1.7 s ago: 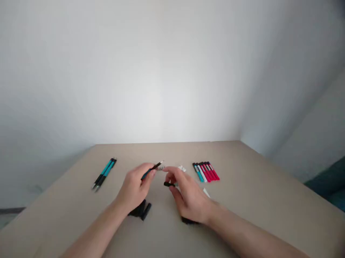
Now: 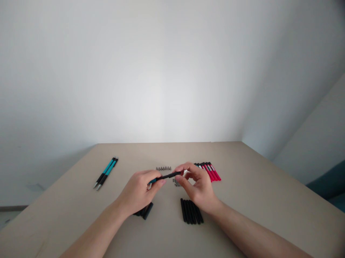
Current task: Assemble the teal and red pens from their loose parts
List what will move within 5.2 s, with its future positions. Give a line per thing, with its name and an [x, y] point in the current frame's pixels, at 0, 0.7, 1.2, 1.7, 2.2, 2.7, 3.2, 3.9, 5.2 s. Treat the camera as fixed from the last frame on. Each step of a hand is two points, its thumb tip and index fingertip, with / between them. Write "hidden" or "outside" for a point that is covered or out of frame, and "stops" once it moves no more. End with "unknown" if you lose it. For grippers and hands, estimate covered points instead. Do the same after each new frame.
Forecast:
teal and black pen: [154, 181] [156, 183] [151, 175] [142, 172] [142, 173] [142, 174] [141, 174] [152, 178] [146, 173]
black rubber grip sleeve: [175, 174] [166, 180] [160, 168] [143, 158] [142, 158] [143, 159] [142, 159] [162, 173] [154, 166]
left hand: [163, 180]/[160, 187] [166, 183]/[166, 187] [160, 172]/[161, 176] [142, 154]/[146, 162] [139, 154]/[148, 160] [143, 156]/[144, 169] [142, 156]/[142, 169] [161, 177]/[165, 178] [153, 170]/[156, 170]
right hand: [178, 176]/[176, 173] [170, 182]/[170, 181] [174, 178]/[170, 175] [176, 175]/[171, 174] [177, 174]/[172, 174] [178, 174]/[173, 174] [180, 172]/[175, 172] [191, 169]/[185, 169] [176, 179]/[170, 175]

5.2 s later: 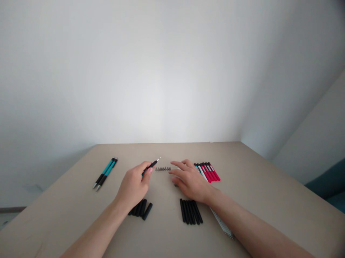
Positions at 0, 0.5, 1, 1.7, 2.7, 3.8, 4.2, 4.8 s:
teal and black pen: [144, 172] [144, 172] [146, 173] [150, 178] [153, 181] [154, 181] [155, 181] [156, 177]
black rubber grip sleeve: [153, 165] [152, 164] [154, 165] [158, 172] [163, 175] [164, 177] [164, 178] [166, 174]
silver cone pen tip: [170, 168] hidden hidden [168, 165] [170, 172] [171, 175] [171, 176] [173, 173]
left hand: [152, 169]/[154, 170] [153, 168]/[155, 169] [154, 170]/[156, 171] [154, 176]/[159, 176] [161, 179]/[169, 170] [161, 180]/[169, 176] [162, 180]/[169, 177] [163, 180]/[165, 175]
right hand: [175, 178]/[169, 174] [173, 178]/[167, 174] [171, 180]/[169, 176] [175, 171]/[169, 165] [173, 172]/[169, 171] [171, 177]/[169, 178] [171, 176]/[170, 180] [174, 172]/[172, 177]

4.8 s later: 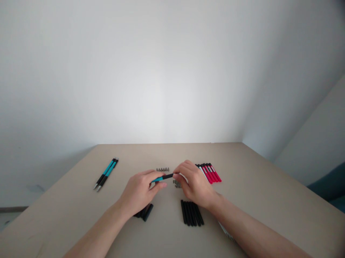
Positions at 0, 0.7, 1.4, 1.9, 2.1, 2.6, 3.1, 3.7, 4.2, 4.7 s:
teal and black pen: [158, 179] [162, 166] [161, 163] [160, 163] [160, 163] [160, 167] [160, 168] [159, 166] [156, 169] [144, 169]
black rubber grip sleeve: [168, 176] [172, 167] [171, 167] [171, 167] [171, 166] [171, 170] [172, 170] [170, 170] [166, 175] [154, 173]
silver cone pen tip: [175, 175] [179, 168] [178, 169] [178, 169] [179, 169] [179, 172] [179, 172] [177, 173] [173, 178] [162, 177]
left hand: [165, 182]/[167, 177] [149, 161]/[148, 162] [147, 160]/[146, 157] [147, 161]/[145, 157] [147, 159]/[147, 157] [148, 160]/[147, 159] [148, 161]/[147, 159] [146, 157]/[149, 157] [138, 156]/[144, 159] [127, 158]/[129, 159]
right hand: [175, 175]/[174, 179] [180, 168]/[180, 172] [179, 169]/[179, 172] [179, 169]/[181, 175] [179, 170]/[180, 172] [179, 172]/[179, 177] [178, 172]/[181, 180] [176, 174]/[176, 178] [171, 180]/[173, 186] [171, 188]/[168, 184]

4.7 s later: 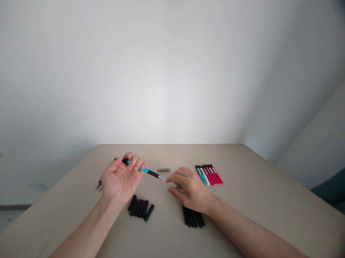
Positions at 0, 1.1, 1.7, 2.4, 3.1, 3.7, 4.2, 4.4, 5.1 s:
teal and black pen: [143, 169] [158, 171] [160, 174] [155, 178] [156, 183] [151, 181] [150, 181] [141, 174] [121, 170]
black rubber grip sleeve: [153, 173] [169, 178] [171, 177] [159, 193] [158, 197] [152, 195] [149, 196] [141, 185] hidden
silver cone pen tip: [161, 178] hidden hidden [163, 204] [160, 210] [152, 208] [149, 209] [141, 196] hidden
left hand: [127, 159]/[128, 159] [159, 170]/[161, 170] [154, 167]/[159, 172] [154, 164]/[150, 153] [158, 168]/[156, 155] [153, 164]/[152, 155] [152, 164]/[151, 152] [142, 157]/[140, 149] [124, 165]/[123, 169]
right hand: [170, 189]/[167, 185] [171, 183]/[168, 183] [172, 180]/[176, 188] [174, 178]/[172, 191] [171, 180]/[174, 192] [171, 179]/[174, 193] stops

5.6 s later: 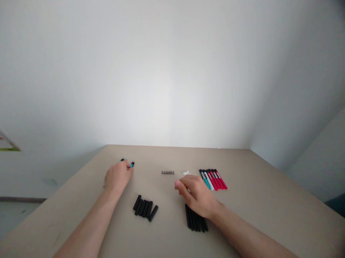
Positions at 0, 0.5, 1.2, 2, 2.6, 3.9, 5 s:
teal and black pen: [128, 172] [127, 175] [126, 170] [123, 168] [124, 168] [126, 164] [124, 167]
left hand: [132, 169]/[130, 169] [129, 170]/[126, 169] [124, 170]/[123, 170] [123, 168]/[122, 164] [121, 169]/[122, 165] [123, 171]/[125, 162] [121, 172]/[120, 167]

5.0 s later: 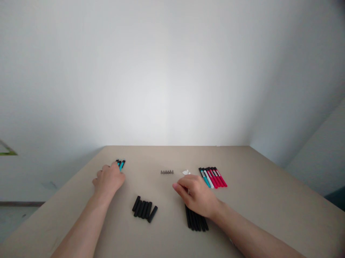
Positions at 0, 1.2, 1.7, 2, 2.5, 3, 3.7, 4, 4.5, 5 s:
teal pen barrel with black top: [205, 178] [205, 178] [205, 178] [205, 178] hidden hidden [205, 181] [205, 180] [200, 177] [193, 171]
left hand: [118, 173]/[117, 168] [118, 172]/[116, 172] [119, 171]/[114, 170] [118, 171]/[116, 166] [118, 172]/[116, 167] [117, 172]/[116, 167] [117, 172]/[117, 167] [116, 172]/[116, 167] [118, 172]/[117, 167] [155, 172]/[157, 164]
right hand: [175, 185]/[185, 197] [175, 184]/[186, 196] [175, 185]/[186, 196] [175, 183]/[186, 195] [182, 174]/[190, 188] [198, 165]/[197, 171] [203, 169]/[204, 172] [202, 170]/[203, 173] [200, 173]/[201, 175] [190, 169]/[193, 173]

